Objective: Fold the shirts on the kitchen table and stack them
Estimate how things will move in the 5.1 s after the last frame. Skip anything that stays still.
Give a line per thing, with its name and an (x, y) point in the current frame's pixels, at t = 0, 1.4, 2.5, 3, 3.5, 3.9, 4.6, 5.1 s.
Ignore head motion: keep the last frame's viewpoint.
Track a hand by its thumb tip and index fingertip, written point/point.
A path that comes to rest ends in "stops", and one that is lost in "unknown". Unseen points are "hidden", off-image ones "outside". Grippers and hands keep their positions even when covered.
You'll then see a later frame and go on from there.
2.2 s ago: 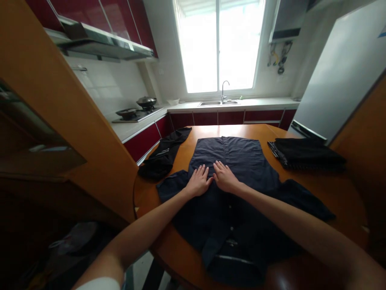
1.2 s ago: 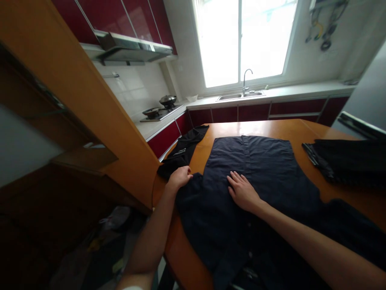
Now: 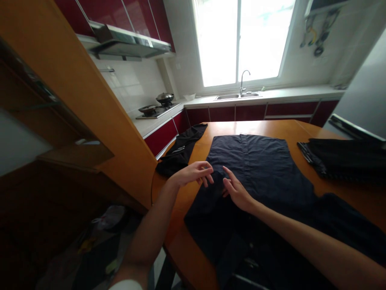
navy button-up shirt: (249, 201) (250, 203) (250, 202) (250, 203) (249, 197) (248, 193) stops
left hand: (213, 169)/(210, 173) (213, 206)/(217, 188) (210, 209)/(216, 191) (199, 203)/(210, 190) (224, 167)/(224, 159) (220, 161)/(222, 156) (221, 167)/(223, 160) (220, 166)/(222, 159)
right hand: (223, 180)/(221, 167) (220, 195)/(216, 183) (218, 199)/(218, 182) (217, 198)/(219, 180) (216, 201)/(215, 183) stops

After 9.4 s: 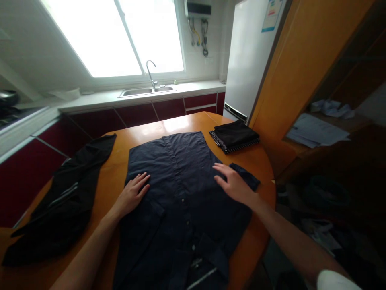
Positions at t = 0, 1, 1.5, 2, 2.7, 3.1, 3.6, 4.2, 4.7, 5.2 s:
right hand: (217, 179)/(213, 169) (254, 178)/(256, 181) (224, 189)/(218, 181) (226, 163)/(221, 160) (227, 165)/(224, 154) (219, 174)/(220, 163) (229, 169)/(227, 170) (230, 168)/(228, 170) (231, 166)/(227, 165) (214, 179)/(215, 166)

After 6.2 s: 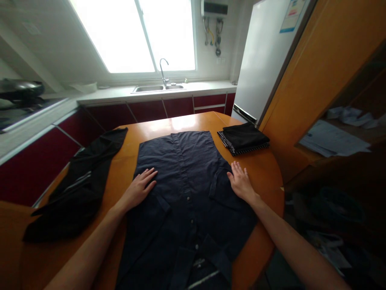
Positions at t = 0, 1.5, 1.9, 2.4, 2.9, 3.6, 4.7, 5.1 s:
right hand: (228, 172)/(231, 163) (220, 166)/(220, 167) (230, 159)/(228, 159) (230, 163)/(227, 163) (229, 161)/(226, 162) (232, 157)/(228, 156) (221, 167)/(216, 165) (210, 197)/(216, 196)

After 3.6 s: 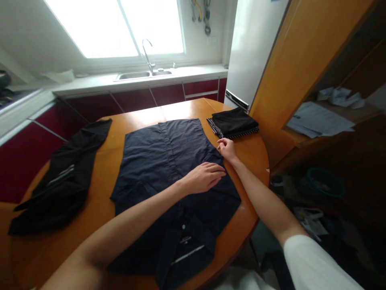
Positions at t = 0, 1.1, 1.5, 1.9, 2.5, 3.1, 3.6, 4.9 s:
left hand: (221, 181)/(228, 178) (137, 178)/(142, 170) (137, 179)/(139, 175) (136, 179)/(139, 176) (119, 177)/(125, 173) (132, 181)/(138, 173) (147, 185)/(142, 174) (143, 185)/(139, 175)
right hand: (220, 144)/(216, 143) (208, 154)/(203, 152) (197, 183)/(203, 182) (201, 184)/(203, 185) (203, 184)/(204, 187) (199, 166)/(199, 167) (197, 168)/(203, 155) (210, 151)/(212, 143)

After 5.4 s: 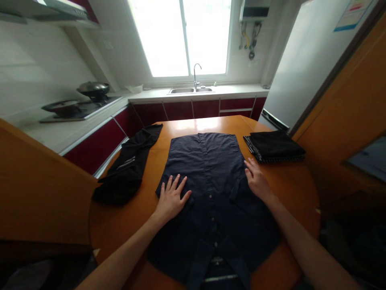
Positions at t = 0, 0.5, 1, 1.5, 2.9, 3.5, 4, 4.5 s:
left hand: (190, 192)/(186, 177) (190, 192)/(188, 178) (193, 195)/(192, 180) (193, 196)/(193, 181) (193, 195)/(193, 181) (186, 187)/(183, 174) outside/(206, 250) (195, 274)/(205, 264)
right hand: (246, 169)/(244, 161) (237, 174)/(239, 163) (229, 184)/(230, 172) unknown

